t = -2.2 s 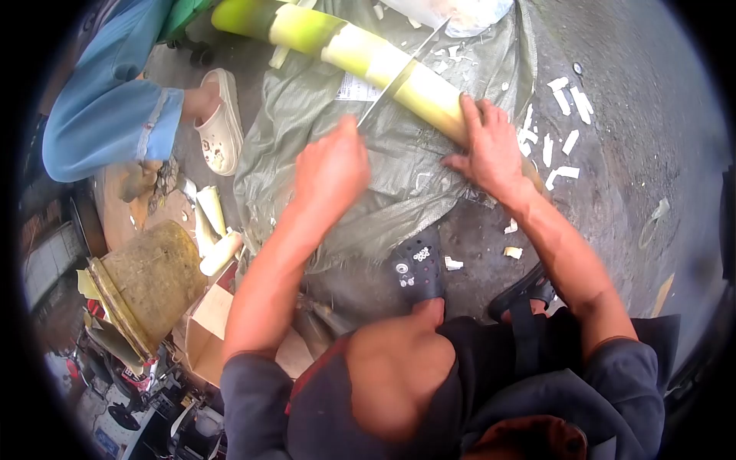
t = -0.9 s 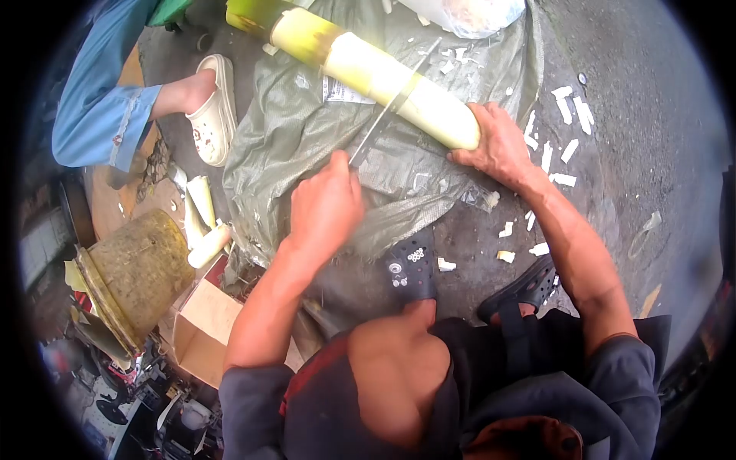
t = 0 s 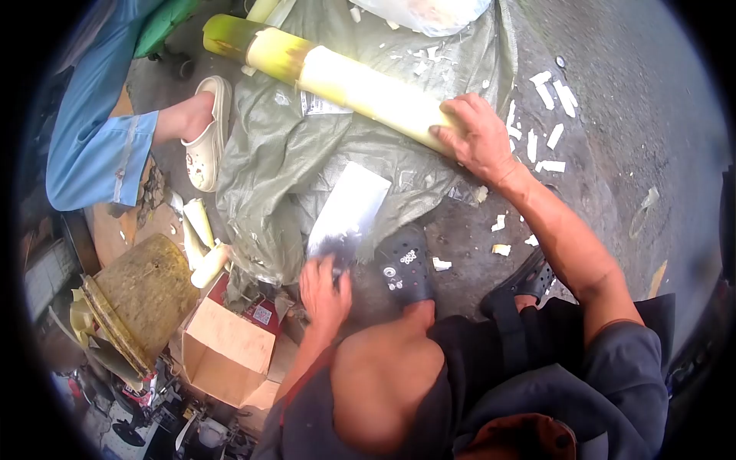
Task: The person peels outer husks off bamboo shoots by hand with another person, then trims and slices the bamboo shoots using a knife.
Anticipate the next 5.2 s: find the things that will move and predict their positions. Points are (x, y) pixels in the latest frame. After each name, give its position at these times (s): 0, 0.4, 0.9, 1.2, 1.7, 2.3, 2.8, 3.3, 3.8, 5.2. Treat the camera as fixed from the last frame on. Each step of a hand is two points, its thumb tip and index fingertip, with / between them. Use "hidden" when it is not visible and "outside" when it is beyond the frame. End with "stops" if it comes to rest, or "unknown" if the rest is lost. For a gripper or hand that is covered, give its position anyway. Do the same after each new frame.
large bamboo shoot: (362, 90) (362, 86) (377, 94) (382, 94) (383, 96) (377, 95) (375, 91) (370, 88) (345, 65) (366, 99)
yellow-brown bamboo husk: hidden hidden hidden hidden hidden hidden (455, 158) (433, 147) (429, 143) (341, 34)
left hand: (342, 273)/(331, 255) (391, 129)/(403, 96) (426, 146)/(445, 119) (427, 148)/(438, 131) (429, 143)/(438, 134) (435, 148)/(445, 135) (436, 157)/(441, 150) (440, 205)/(444, 180) (402, 166)/(402, 140) (278, 133)/(328, 90)
right hand: (437, 131)/(446, 106) (447, 120)/(445, 108) (479, 110)/(469, 104) (477, 107)/(470, 102) (472, 111)/(466, 105) (470, 109)/(466, 102) (469, 107)/(465, 103) (454, 148)/(467, 109) (417, 114)/(432, 67) (374, 86)/(367, 78)

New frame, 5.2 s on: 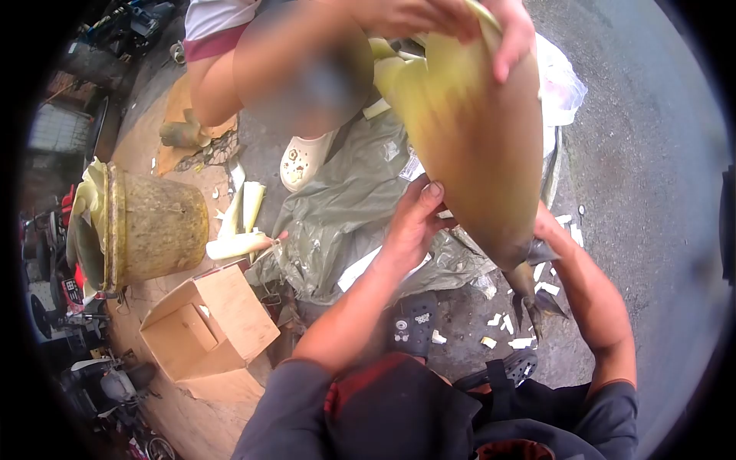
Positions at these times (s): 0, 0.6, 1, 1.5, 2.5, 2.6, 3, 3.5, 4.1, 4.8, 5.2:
large bamboo shoot: (471, 190) (444, 156) (447, 167) (448, 170) (447, 172) (445, 172) (443, 170) (444, 170) (443, 168) (446, 168) (456, 165)
steel cleaver: (362, 270) (362, 270) (383, 268) (376, 274) (414, 230) (416, 230) (416, 230) (419, 228) (425, 216) (466, 190) (467, 186)
left hand: (437, 182)/(450, 172) (441, 203)/(433, 197) (371, 314)/(367, 289) (353, 315)/(351, 287) (399, 255)/(399, 245) (398, 255)/(398, 244) (400, 251)/(399, 242) (399, 252)/(398, 242) (400, 245)/(396, 239) (441, 218)/(434, 210) (437, 216)/(430, 208)
right hand: (476, 184)/(467, 176) (473, 206)/(462, 209) (470, 237)/(488, 203) (479, 255)/(497, 224) (470, 242)/(493, 217) (470, 242)/(492, 218) (469, 242)/(491, 218) (469, 242)/(491, 217) (471, 241)/(492, 217) (473, 241)/(493, 213) (479, 240)/(498, 212)

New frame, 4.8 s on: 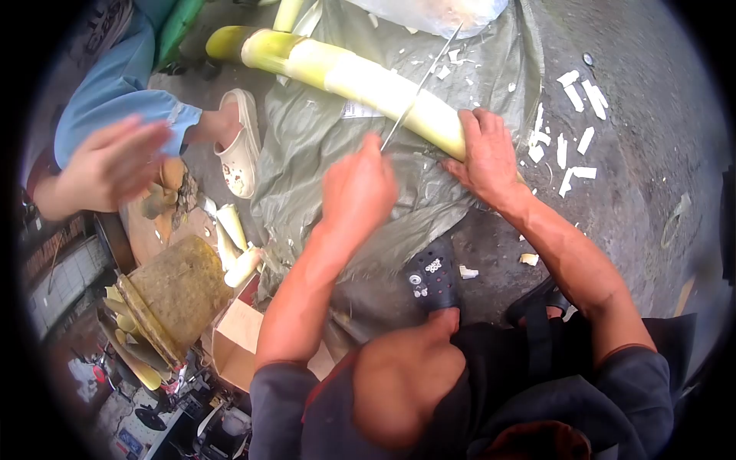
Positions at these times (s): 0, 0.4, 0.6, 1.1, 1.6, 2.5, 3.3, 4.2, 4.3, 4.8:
large bamboo shoot: (373, 86) (385, 75) (386, 78) (389, 72) (393, 76) (388, 84) (400, 80) (417, 73) (418, 73) (433, 74)
steel cleaver: (414, 98) (415, 94) (404, 111) (415, 94) (415, 89) (404, 123) (423, 109) (448, 91) (444, 94) (429, 115)
left hand: (383, 158)/(373, 152) (381, 156)/(370, 149) (371, 172)/(362, 167) (379, 146)/(368, 137) (370, 152)/(360, 143) (357, 178)/(345, 173) (375, 167)/(368, 158) (395, 140)/(389, 134) (392, 149)/(387, 142) (387, 157)/(379, 151)
right hand: (455, 155)/(461, 111) (462, 150)/(471, 105) (458, 155)/(466, 112) (457, 149)/(465, 98) (452, 163)/(461, 114) (468, 172)/(469, 129) (464, 166)/(470, 125) (476, 158)/(485, 118) (476, 160)/(494, 110) (477, 150)/(486, 117)

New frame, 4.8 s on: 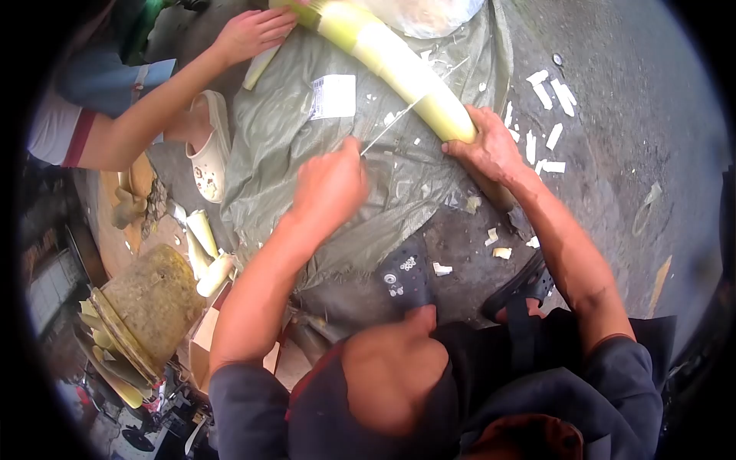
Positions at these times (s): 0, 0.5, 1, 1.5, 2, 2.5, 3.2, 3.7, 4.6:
large bamboo shoot: (406, 74) (403, 76) (407, 79) (394, 93) (379, 104) (367, 109) (369, 112) stops
steel cleaver: (406, 110) (400, 125) (341, 238) stops
left hand: (361, 155)/(352, 150) (353, 176)/(346, 168) (336, 291)/(319, 272) (372, 225)/(364, 212) (417, 149)/(409, 146) (404, 154)/(398, 147) (409, 153)/(400, 150) (412, 153)/(402, 148) (407, 154)/(407, 151)
right hand: (448, 147)/(457, 115) (451, 149)/(458, 109) (447, 134)/(468, 113) (445, 145)/(460, 128) (453, 169)/(451, 139) (437, 170)/(440, 138) (436, 161)/(442, 147) (440, 173)/(449, 144) (453, 165)/(452, 156)

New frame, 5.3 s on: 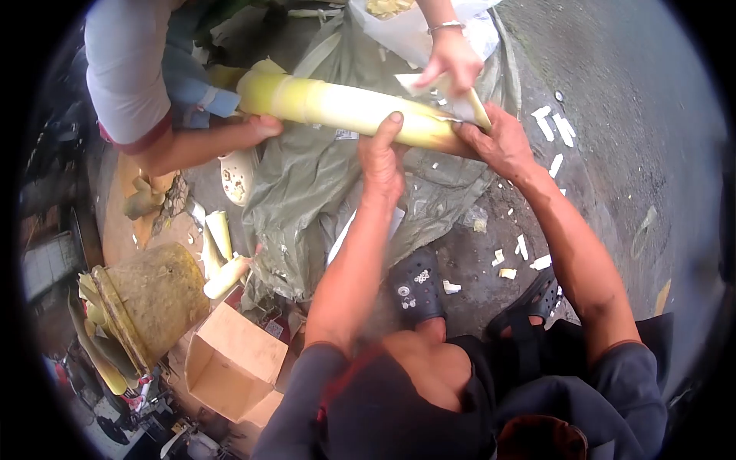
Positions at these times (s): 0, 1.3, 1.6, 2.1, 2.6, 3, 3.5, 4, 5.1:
large bamboo shoot: (368, 112) (372, 93) (381, 89) (367, 72) (387, 99) (399, 105) (371, 94) (367, 100) (384, 129)
steel cleaver: (359, 239) (359, 239) (359, 239) (359, 239) (359, 239) (359, 239) (359, 239) (359, 239) (337, 240)
yellow-brown bamboo husk: (462, 109) (468, 66) (459, 53) (469, 75) (455, 175) (452, 197) (453, 190) (384, 167) hidden
left hand: (392, 112)/(391, 104) (376, 95)/(395, 82) (351, 78)/(361, 69) (354, 85)/(349, 56) (392, 127)/(388, 112) (398, 152)/(400, 145) (412, 132)/(410, 124) (334, 184)/(328, 172) (349, 297)/(347, 288)
right hand: (459, 125)/(462, 115) (438, 113)/(430, 81) (431, 102)/(423, 76) (423, 112)/(416, 56) (425, 137)/(440, 131) (436, 101)/(435, 127) (423, 118)/(429, 124) (435, 138)/(437, 123) (453, 188)/(461, 161)

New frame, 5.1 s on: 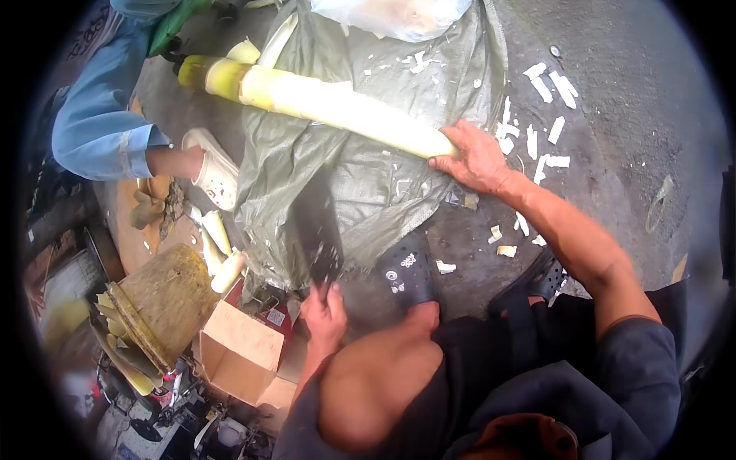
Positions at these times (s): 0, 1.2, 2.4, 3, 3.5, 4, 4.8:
large bamboo shoot: (351, 110) (346, 114) (366, 100) (374, 100) (374, 102) (352, 120) (364, 109)
steel cleaver: (319, 230) (382, 120) (368, 111) (357, 136) (372, 120) (338, 129) (363, 158)
left hand: (333, 287)/(330, 278) (354, 194)/(345, 186) (353, 165)/(344, 156) (332, 186)/(322, 178) (349, 168)/(342, 156) (332, 179)/(325, 165) (342, 201)/(336, 189)
right hand: (433, 165)/(442, 134) (428, 164)/(427, 125) (416, 145)/(420, 131) (412, 158)/(421, 137) (431, 122)/(416, 152) (411, 140)/(393, 170) (424, 165)/(418, 174)

